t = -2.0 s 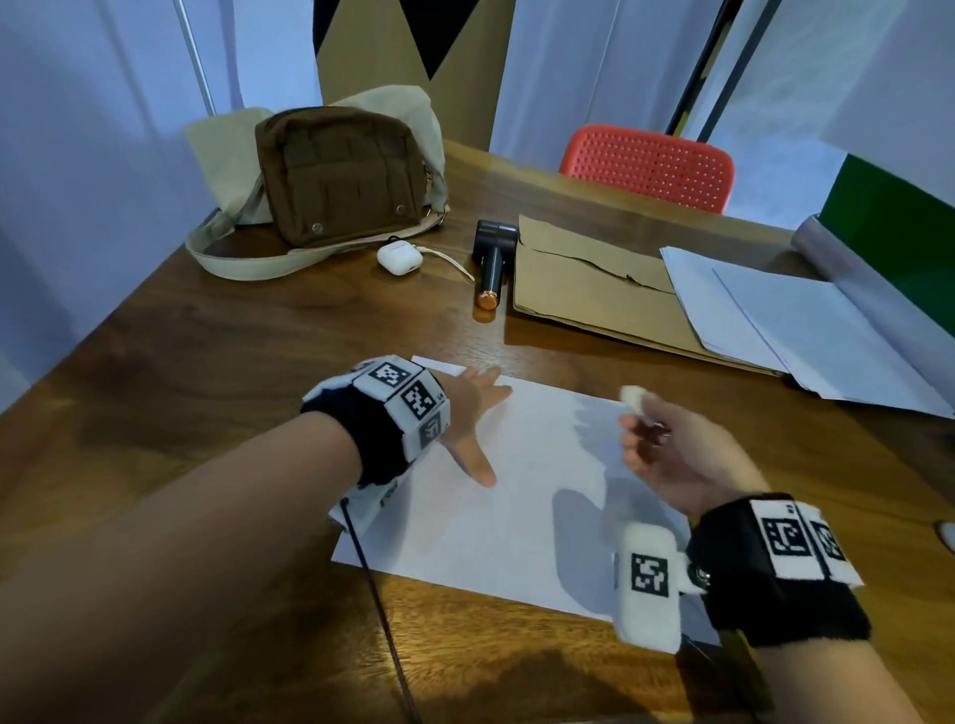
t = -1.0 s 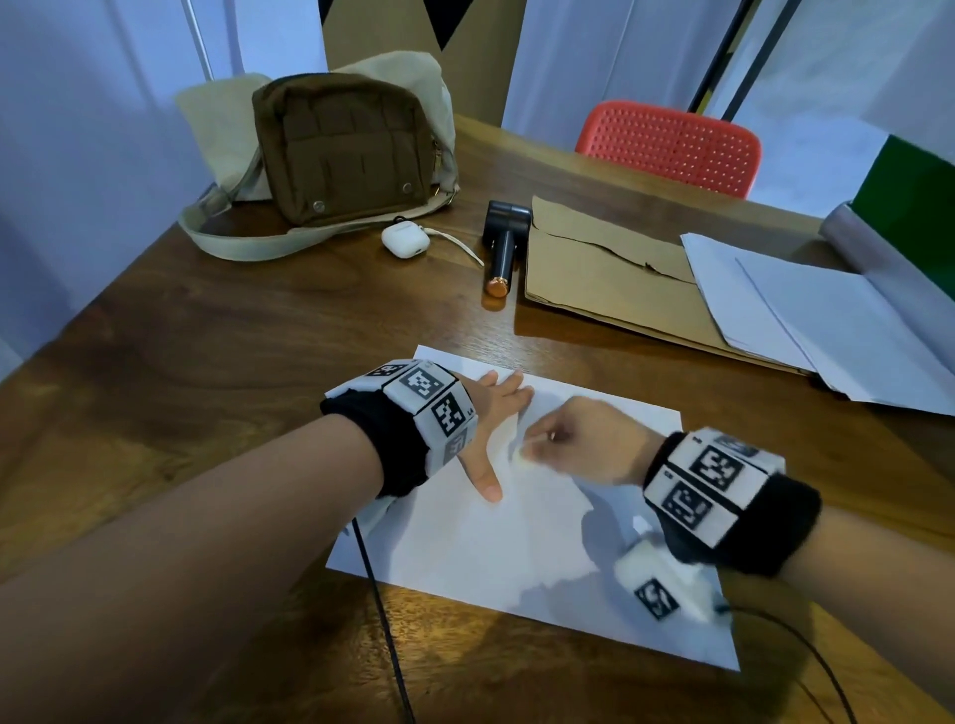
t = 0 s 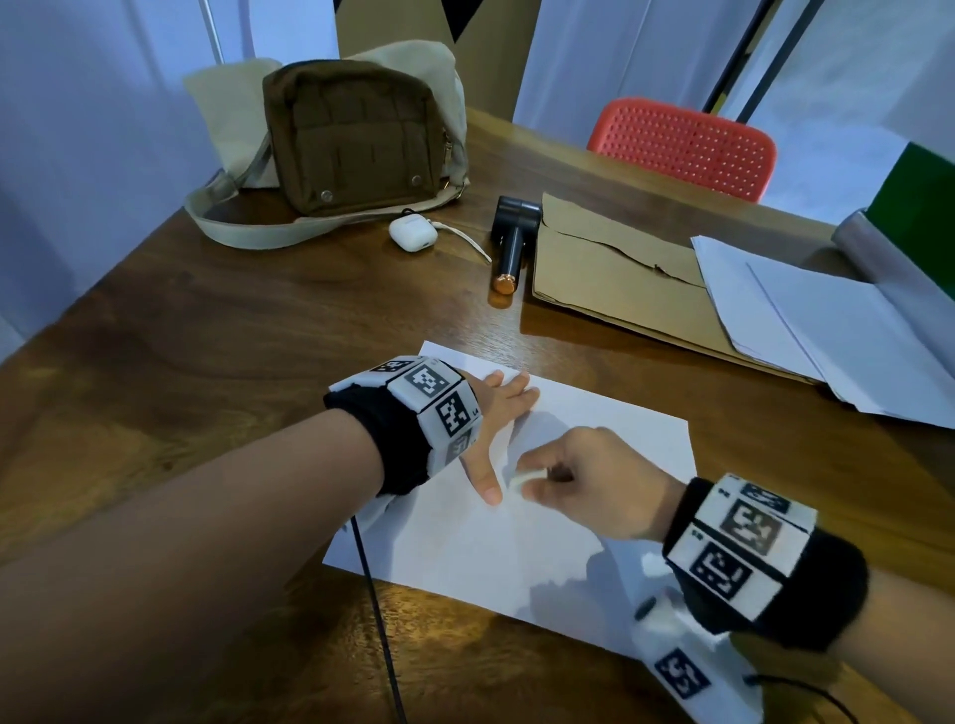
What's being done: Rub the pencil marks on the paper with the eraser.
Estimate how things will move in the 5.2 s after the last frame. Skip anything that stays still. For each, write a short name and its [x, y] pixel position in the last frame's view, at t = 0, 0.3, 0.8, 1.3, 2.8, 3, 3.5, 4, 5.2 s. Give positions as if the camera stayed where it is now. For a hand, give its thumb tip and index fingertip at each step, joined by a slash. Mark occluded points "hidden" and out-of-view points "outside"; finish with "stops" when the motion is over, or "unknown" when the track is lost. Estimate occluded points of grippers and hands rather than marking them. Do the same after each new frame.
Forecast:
small white eraser: [524, 481] [527, 475] [544, 461] [539, 449] [531, 437] [534, 466] [543, 422] [550, 455] [543, 489]
left hand: [489, 495]/[534, 383] [487, 494]/[534, 383] [485, 499]/[528, 380] [483, 496]/[533, 379] [503, 508]/[544, 383] stops
right hand: [518, 478]/[510, 486] [522, 474]/[532, 505] [541, 459]/[528, 463] [535, 460]/[520, 464] [528, 443]/[532, 443] [535, 467]/[541, 464] [539, 427]/[538, 423] [552, 462]/[548, 460] [544, 492]/[536, 494]

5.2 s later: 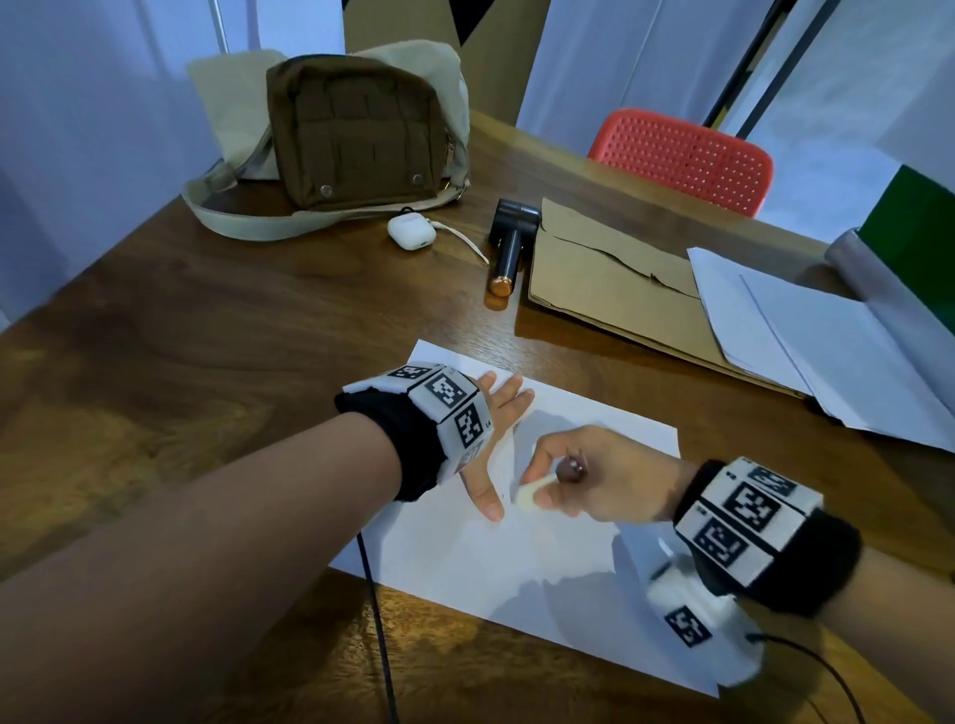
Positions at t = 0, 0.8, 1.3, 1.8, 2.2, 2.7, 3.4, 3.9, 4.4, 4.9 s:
small white eraser: [531, 491] [552, 496] [553, 472] [542, 434] [547, 430] [555, 465] [547, 431] [548, 450] [519, 489] [549, 519]
right hand: [533, 495]/[525, 496] [554, 505]/[547, 502] [550, 463]/[545, 460] [546, 439]/[539, 434] [546, 436]/[545, 432] [554, 479]/[555, 477] [545, 437]/[541, 433] [544, 462]/[545, 463] [519, 488]/[516, 484] [556, 506]/[552, 505]

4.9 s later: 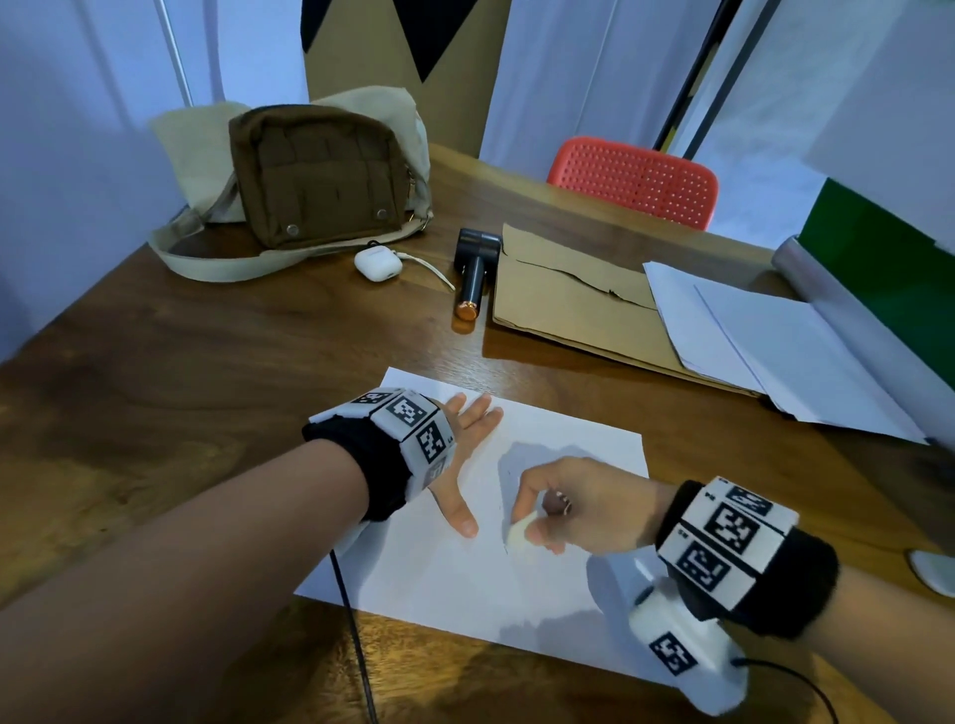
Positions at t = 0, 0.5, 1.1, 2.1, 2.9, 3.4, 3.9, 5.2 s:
small white eraser: [521, 531] [535, 410] [515, 417] [522, 481] [527, 425] [518, 453] [508, 470] [524, 469]
left hand: [459, 530]/[495, 407] [501, 479]/[496, 404] [498, 486]/[497, 396] [499, 487]/[496, 398] [502, 486]/[511, 405] [501, 496]/[511, 406] stops
right hand: [527, 519]/[523, 518] [534, 410]/[538, 422] [515, 417]/[517, 431] [521, 487]/[501, 494] [524, 425]/[509, 424] [518, 463]/[512, 491] [507, 472]/[493, 487] [528, 457]/[516, 467]

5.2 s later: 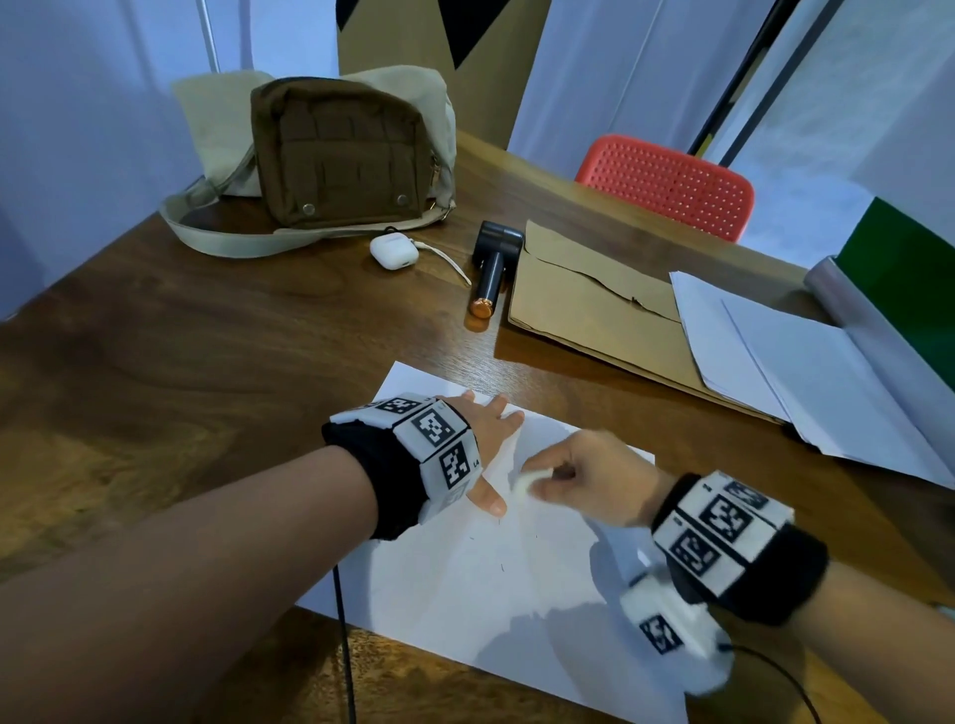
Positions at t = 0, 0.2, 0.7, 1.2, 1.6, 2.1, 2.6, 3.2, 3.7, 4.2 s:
small white eraser: [528, 481] [540, 438] [531, 480] [559, 448] [557, 437] [557, 427] [514, 450] [617, 422] [622, 489] [661, 463]
white paper sheet with pencil marks: [504, 531] [504, 531] [504, 531] [504, 531] [504, 531] [504, 531] [504, 531] [484, 526] [487, 515] [494, 518]
left hand: [499, 511]/[521, 410] [499, 509]/[522, 409] [498, 510]/[522, 407] [498, 507]/[522, 406] [501, 507]/[522, 406] [498, 509]/[521, 408] [500, 508]/[523, 411] [482, 421]/[505, 396] [507, 400]/[481, 419] [436, 468]/[496, 392]
right hand: [533, 469]/[519, 477] [540, 443]/[545, 465] [532, 475]/[537, 513] [559, 440]/[555, 468] [560, 430]/[568, 462] [553, 416]/[555, 442] [514, 436]/[516, 455] [612, 414]/[599, 442] [620, 468]/[598, 482] [659, 459]/[638, 465]

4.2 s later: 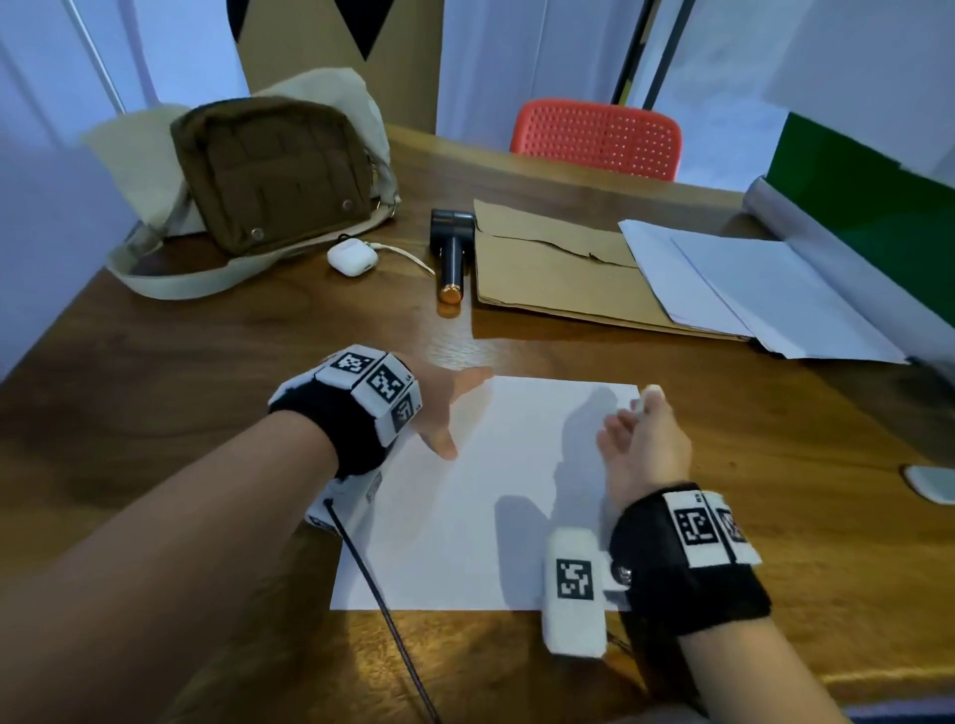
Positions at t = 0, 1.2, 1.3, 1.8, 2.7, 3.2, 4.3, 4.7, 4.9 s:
small white eraser: [648, 399] [656, 389] [568, 406] [666, 412] [588, 431] [561, 469] [526, 441] [524, 489] [540, 448]
left hand: [445, 453]/[483, 370] [437, 460]/[489, 372] [440, 463]/[488, 372] [439, 460]/[492, 376] [492, 489]/[507, 379] [503, 497]/[541, 394] [486, 462]/[539, 401] stops
right hand: [645, 396]/[628, 406] [640, 383]/[621, 388] [574, 391]/[549, 399] [658, 407]/[648, 427] [587, 427]/[583, 433] [563, 464]/[554, 473] [530, 442]/[526, 459] [527, 477]/[532, 498] [544, 445]/[541, 467]

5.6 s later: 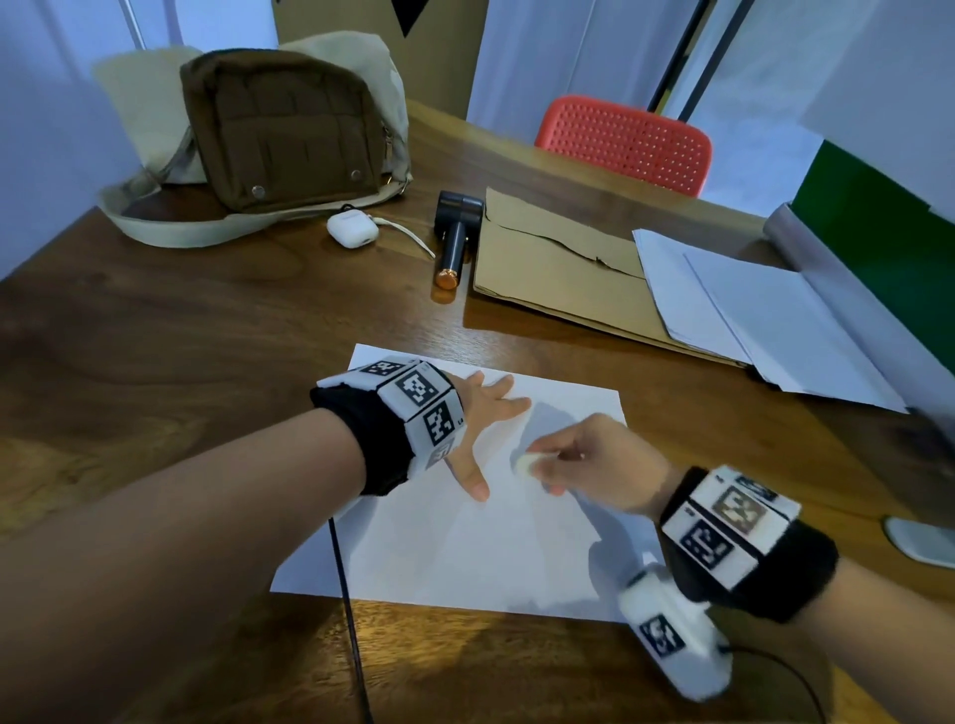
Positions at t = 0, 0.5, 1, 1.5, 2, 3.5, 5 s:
small white eraser: [530, 464] [531, 459] [538, 442] [529, 471] [572, 441] [555, 472] [578, 488]
right hand: [530, 467]/[540, 493] [539, 452]/[556, 487] [543, 444]/[565, 467] [541, 462]/[569, 486] [584, 430]/[595, 457] [567, 471]/[587, 486] [596, 481]/[620, 494]

